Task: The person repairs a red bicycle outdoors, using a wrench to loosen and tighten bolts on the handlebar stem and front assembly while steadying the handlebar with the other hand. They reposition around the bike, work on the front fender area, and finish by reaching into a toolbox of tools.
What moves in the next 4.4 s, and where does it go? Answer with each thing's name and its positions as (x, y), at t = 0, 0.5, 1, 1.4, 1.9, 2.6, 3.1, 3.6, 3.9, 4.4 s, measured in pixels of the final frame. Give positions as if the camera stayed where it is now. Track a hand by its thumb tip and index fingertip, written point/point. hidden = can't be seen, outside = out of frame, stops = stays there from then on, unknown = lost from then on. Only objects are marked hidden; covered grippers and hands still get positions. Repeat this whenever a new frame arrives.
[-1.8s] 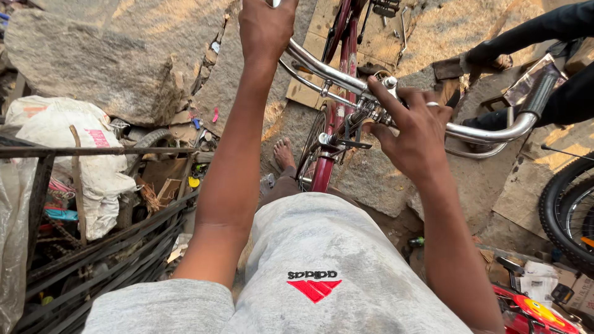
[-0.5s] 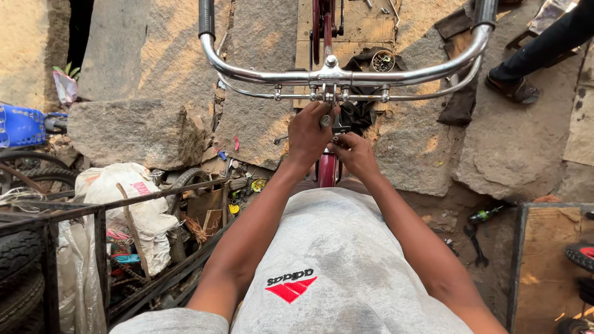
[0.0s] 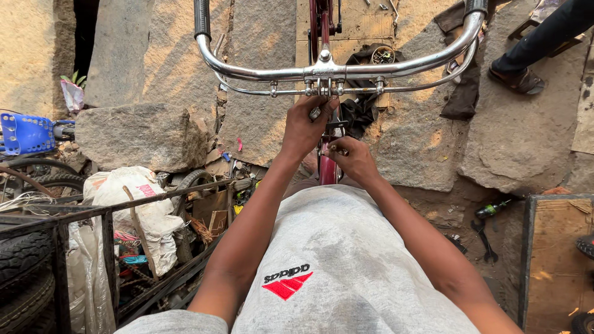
chrome bicycle handlebar: (325, 71) (323, 72) (324, 72) (320, 81) (318, 81) (326, 63) (307, 58) (309, 52) (313, 46) (316, 47)
double-ended steel ring wrench: (316, 112) (312, 105) (310, 104) hidden hidden hidden (322, 128) (325, 125) stops
small metal bolt with nut: (333, 148) (332, 157) (331, 158) (328, 162) hidden hidden hidden hidden hidden hidden
left hand: (337, 102)/(329, 103) (339, 103)/(332, 116) (315, 62)/(337, 59) (321, 84)/(324, 103) (316, 74)/(327, 81) (315, 56)/(325, 79) (297, 63)/(314, 83) (294, 55)/(316, 66) (301, 47)/(324, 69) (304, 45)/(326, 68)
right hand: (326, 154)/(330, 148) (327, 166)/(327, 151) (327, 163)/(326, 155) (327, 165)/(323, 159) (328, 169)/(325, 155) (330, 166)/(324, 160) (322, 146)/(322, 134) (314, 152)/(311, 137) (319, 138)/(315, 129) (366, 114)/(361, 103)

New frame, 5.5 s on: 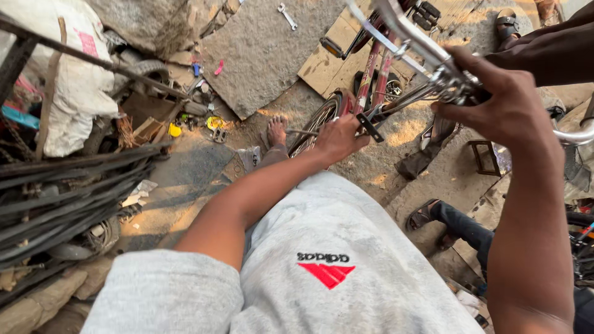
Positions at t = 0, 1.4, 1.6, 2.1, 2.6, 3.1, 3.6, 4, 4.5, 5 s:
chrome bicycle handlebar: (450, 71) (461, 63) (458, 70) (460, 61) (465, 61) (465, 64) (471, 68) (474, 55) (471, 68) (456, 75)
left hand: (370, 143)/(362, 132) (378, 148)/(380, 130) (384, 142)/(384, 129) (386, 138)/(381, 119) (386, 140)/(387, 129) (384, 135)/(381, 129) (385, 131)/(374, 130) (380, 142)/(374, 131) (369, 139)/(373, 131) (362, 138)/(367, 133)
right hand: (436, 112)/(448, 50) (449, 107)/(458, 41) (449, 109)/(453, 46) (440, 104)/(458, 32) (449, 106)/(463, 34) (441, 105)/(459, 34) (455, 110)/(466, 45) (438, 95)/(470, 40) (438, 103)/(481, 38) (439, 105)/(472, 32)

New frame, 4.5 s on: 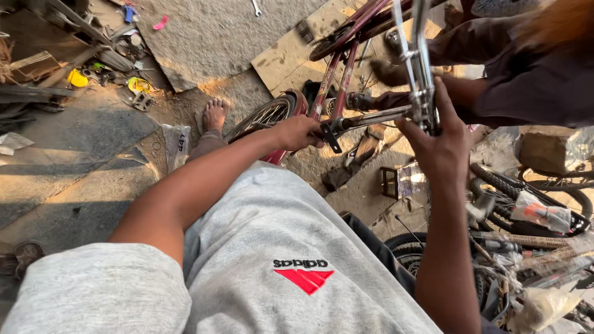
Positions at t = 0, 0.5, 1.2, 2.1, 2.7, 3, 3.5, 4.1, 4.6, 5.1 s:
chrome bicycle handlebar: (427, 107) (416, 110) (414, 109) (413, 111) (415, 108) (416, 110) (418, 108) (434, 107) (433, 114) (431, 113)
double-ended steel ring wrench: hidden hidden hidden hidden hidden hidden hidden (258, 128) (253, 116) (258, 122)
left hand: (322, 146)/(326, 140) (316, 144)/(321, 140) (314, 146)/(320, 140) (316, 150)/(310, 144) (317, 149)/(314, 143) (320, 149)/(319, 143) (320, 149)/(315, 146) (324, 144)/(322, 139) (321, 124)/(312, 113) (332, 132)/(322, 118)
right hand: (397, 128)/(438, 86) (397, 130)/(436, 78) (387, 122)/(426, 85) (385, 120)/(423, 88) (386, 119)/(426, 87) (388, 119)/(429, 86) (390, 120)/(429, 86) (412, 112)/(438, 85) (409, 127)/(437, 98) (410, 137)/(440, 110)

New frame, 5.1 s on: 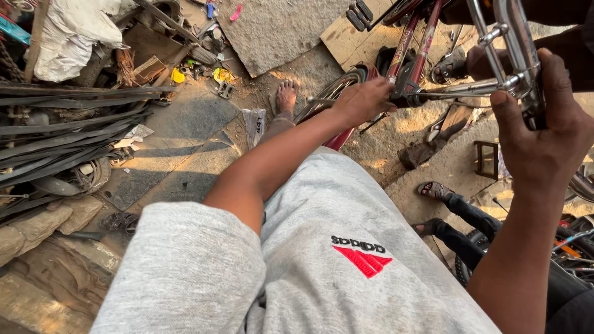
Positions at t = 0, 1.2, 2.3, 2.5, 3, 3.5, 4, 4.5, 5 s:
chrome bicycle handlebar: (526, 72) (527, 87) (551, 85) (538, 84) (553, 82) (562, 83) (451, 159) stops
left hand: (401, 105)/(390, 91) (383, 114)/(383, 105) (471, 98)/(470, 99) (464, 93)/(468, 92) (427, 89)/(464, 85) (392, 131)/(395, 114) (387, 120)/(380, 117) (362, 122)/(358, 119) (354, 119)/(351, 120)
right hand: (495, 104)/(540, 67) (499, 101)/(540, 61) outside/(553, 38) outside/(544, 30) outside/(552, 15) outside/(568, 42) (514, 129)/(504, 130) (338, 150)/(352, 134) (308, 149)/(306, 150)

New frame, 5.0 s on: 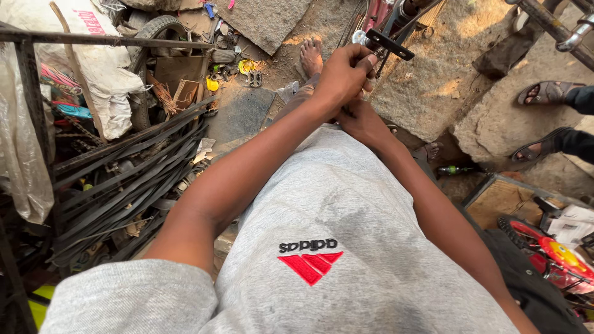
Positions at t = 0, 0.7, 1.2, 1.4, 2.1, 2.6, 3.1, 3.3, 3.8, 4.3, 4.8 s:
double-ended steel ring wrench: hidden (306, 107) (409, 90) (404, 91) (397, 70) (387, 69) (392, 63) (396, 57) (397, 61) (397, 61) (403, 54)
left hand: (375, 56)/(374, 57) outside/(359, 17) (397, 41)/(377, 36) (380, 53)/(363, 55) (369, 57)/(358, 49) (356, 55)/(354, 49) (359, 54)/(355, 51) (361, 54)/(356, 48) (368, 54)/(362, 46) (368, 53)/(365, 45) (376, 56)/(365, 52)
right hand: (335, 113)/(335, 114) (336, 128)/(329, 120) (400, 103)/(402, 96) (398, 103)/(398, 97) (381, 60)/(383, 62) (369, 56)/(369, 56) (370, 55)/(371, 52) (369, 58)/(371, 51) (373, 56)/(374, 52) (374, 55)/(374, 50) (377, 52)/(378, 46)

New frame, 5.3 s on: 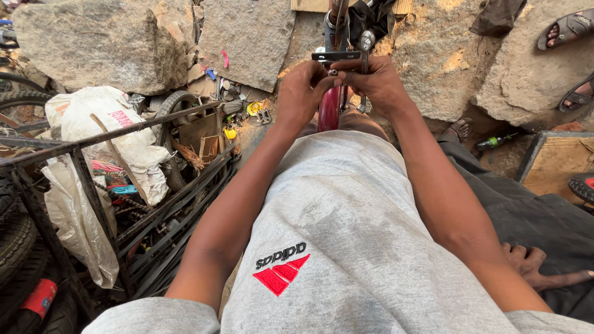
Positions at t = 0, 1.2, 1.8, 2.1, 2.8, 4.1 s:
double-ended steel ring wrench: (365, 69) (378, 81) (373, 76) (373, 77) (375, 76) (388, 64)
small metal bolt with nut: (332, 72) (345, 85) (347, 92) (346, 92) (346, 91) (343, 89)
left hand: (339, 79)/(323, 77) (338, 89)/(339, 99) (340, 95)/(342, 108) (339, 95)/(342, 108) (341, 94)/(343, 103) (341, 97)/(346, 81)
right hand: (340, 76)/(335, 69) (354, 83)/(352, 80) (349, 86)/(353, 90) (349, 85)/(356, 91) (349, 85)/(356, 89) (357, 69)/(359, 60)

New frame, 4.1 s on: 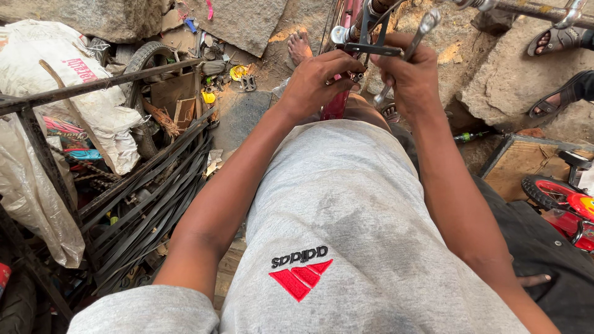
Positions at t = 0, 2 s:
double-ended steel ring wrench: (407, 56) (426, 24)
small metal bolt with nut: (356, 76) (371, 55)
left hand: (354, 85)/(362, 67) (384, 67)/(384, 45)
right hand: (375, 57)/(378, 46) (400, 7)/(412, 22)

